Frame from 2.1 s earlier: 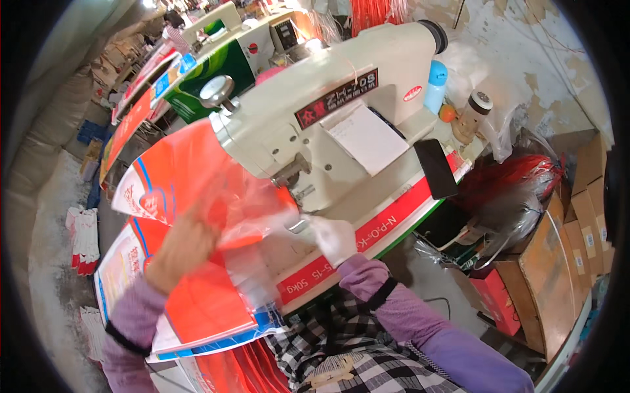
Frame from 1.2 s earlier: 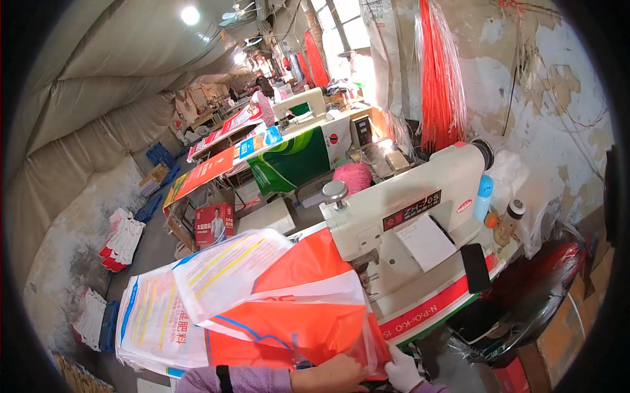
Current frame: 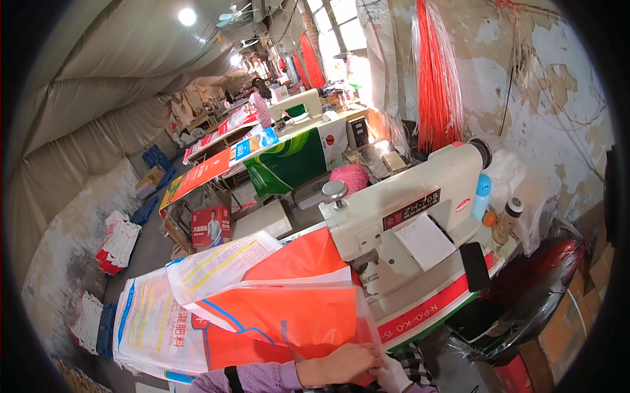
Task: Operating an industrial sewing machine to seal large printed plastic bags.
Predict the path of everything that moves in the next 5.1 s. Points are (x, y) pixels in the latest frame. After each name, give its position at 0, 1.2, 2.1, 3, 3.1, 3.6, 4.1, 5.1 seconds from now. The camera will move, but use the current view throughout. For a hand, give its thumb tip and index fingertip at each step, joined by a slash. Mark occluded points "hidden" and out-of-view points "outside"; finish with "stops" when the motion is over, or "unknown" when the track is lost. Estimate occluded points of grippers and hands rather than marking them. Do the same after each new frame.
orange and white printed plastic bag: (276, 300) (339, 317) (329, 302) (242, 287) (263, 262) (265, 313) (277, 316) (236, 289)
left hand: (362, 371)/(374, 365) (310, 301)/(327, 288) outside/(374, 389) (121, 247)/(120, 239) (111, 230)/(116, 221) (376, 319)/(374, 299) (351, 303)/(346, 283) (166, 348)/(166, 332)
right hand: (370, 369)/(368, 354) (366, 368)/(367, 337) (364, 364)/(372, 337) (326, 346)/(330, 346) (343, 348)/(344, 343) outside (365, 391)/outside (284, 367)/(290, 364)

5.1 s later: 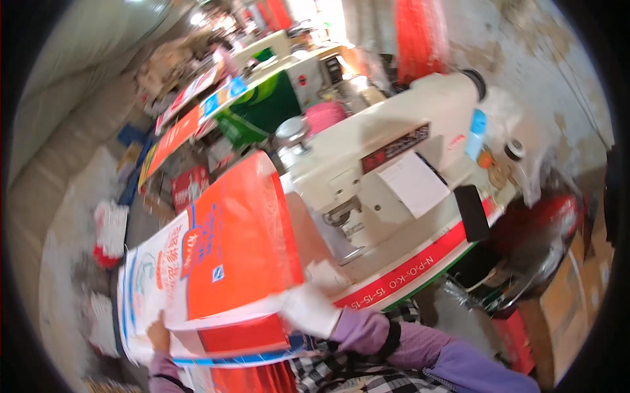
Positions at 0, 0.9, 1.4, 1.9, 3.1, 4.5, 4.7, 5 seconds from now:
orange and white printed plastic bag: (212, 255) (166, 358) outside outside (248, 366) stops
orange and white printed plastic bag: (159, 328) (159, 328) (159, 328) (159, 328) (190, 289) (186, 290) (191, 309) (188, 326)
left hand: (166, 330)/(162, 314) (246, 370)/(218, 361) outside outside (279, 310)/(272, 313) (254, 336)/(249, 341) outside/(249, 391) outside
right hand: (271, 338)/(278, 332) (271, 309)/(257, 293) (230, 356)/(216, 355) (271, 355)/(272, 350) (288, 286)/(295, 289) (277, 340)/(266, 337) (254, 356)/(254, 353) (277, 275)/(283, 261)

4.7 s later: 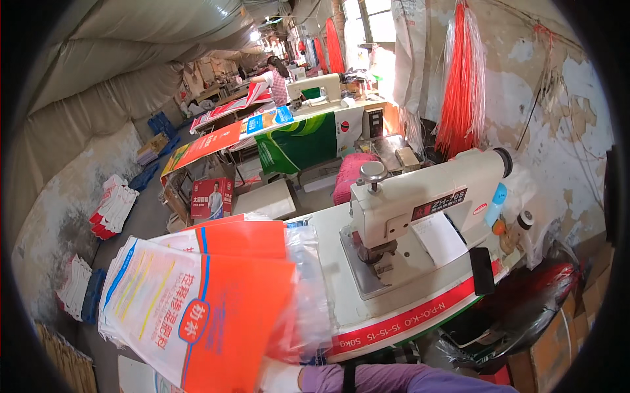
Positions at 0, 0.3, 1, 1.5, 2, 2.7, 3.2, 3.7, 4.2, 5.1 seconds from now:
orange and white printed plastic bag: (202, 314) (202, 330) (210, 346) (175, 353) (310, 308) (325, 302) (325, 310) (294, 281) (264, 294) (290, 275)
left hand: outside outside outside (95, 353)/(95, 347) (323, 253)/(335, 253) (338, 253)/(347, 251) (330, 268)/(343, 267) (337, 341)/(347, 328) (344, 342)/(348, 338) (292, 341)/(291, 340)
right hand: (257, 374)/(255, 371) (305, 301)/(313, 289) (297, 304)/(287, 293) (232, 379)/(230, 377) (396, 351)/(389, 345) (396, 360)/(393, 351) (401, 370)/(394, 361) (386, 350)/(382, 337) (378, 346)/(376, 332) (358, 308)/(354, 298)

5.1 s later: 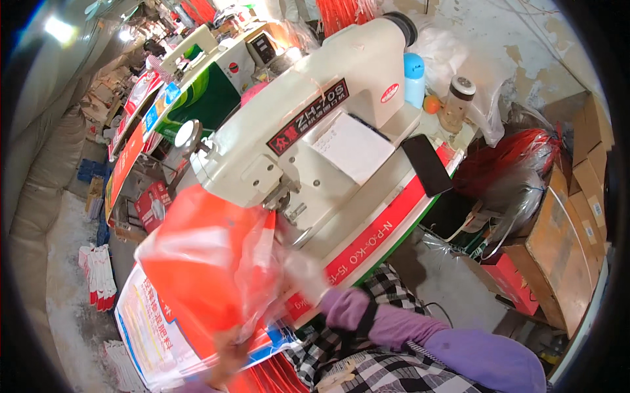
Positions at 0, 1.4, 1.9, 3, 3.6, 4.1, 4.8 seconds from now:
orange and white printed plastic bag: (207, 265) (241, 287) (230, 323) (214, 274) (203, 301) (194, 316) (198, 289)
left hand: (240, 329)/(242, 327) (325, 357)/(329, 344) (333, 371)/(318, 363) (104, 276)/(103, 277) (145, 337)/(144, 341) (277, 246)/(265, 222) (241, 376)/(219, 361)
right hand: (290, 262)/(283, 252) (284, 245)/(277, 219) (318, 303)/(308, 291) (295, 262)/(289, 232) (321, 338)/(312, 331) (334, 341)/(348, 341) (333, 301)/(342, 298)

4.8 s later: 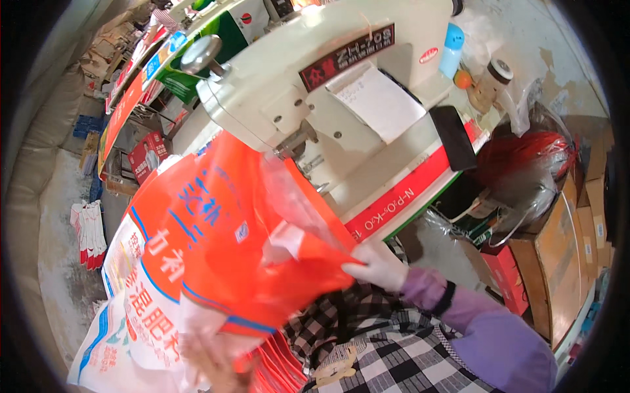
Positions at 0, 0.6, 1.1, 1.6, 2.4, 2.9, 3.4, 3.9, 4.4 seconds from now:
orange and white printed plastic bag: (212, 255) (170, 270) (177, 327) (164, 367) outside (207, 378) stops
orange and white printed plastic bag: (123, 251) (123, 251) (123, 251) (123, 251) (123, 251) (123, 251) (154, 274) (142, 283) (136, 285)
left hand: (239, 353)/(216, 337) (154, 348)/(148, 325) (197, 254)/(181, 243) (276, 384)/(281, 382) outside outside (248, 245)/(242, 245) (269, 267)/(264, 264) (214, 261)/(215, 263)
right hand: (346, 271)/(354, 269) (268, 333)/(255, 312) (275, 251)/(268, 256) (250, 256)/(228, 243) (261, 320)/(253, 321) (260, 321)/(254, 312) (307, 335)/(300, 331) (259, 247)/(265, 250) (246, 245)/(254, 247)

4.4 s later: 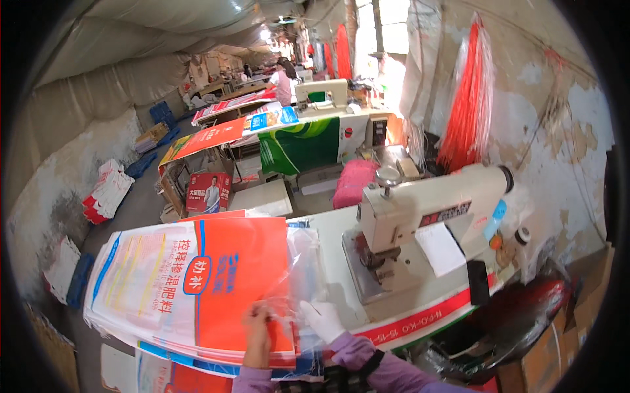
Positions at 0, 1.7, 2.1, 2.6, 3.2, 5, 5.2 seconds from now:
orange and white printed plastic bag: (207, 275) (202, 324) (194, 338) (286, 320) (311, 321) (298, 291) (286, 303)
left hand: (266, 304)/(266, 306) outside outside (299, 235)/(311, 233) (349, 260)/(357, 257) (345, 335)/(353, 332) outside/(383, 390)
right hand: (301, 306)/(303, 312) (308, 299)/(301, 288) (271, 319)/(263, 306) (382, 350)/(383, 333) (387, 376)/(385, 358) (363, 314)/(367, 288) (355, 296)/(364, 275)

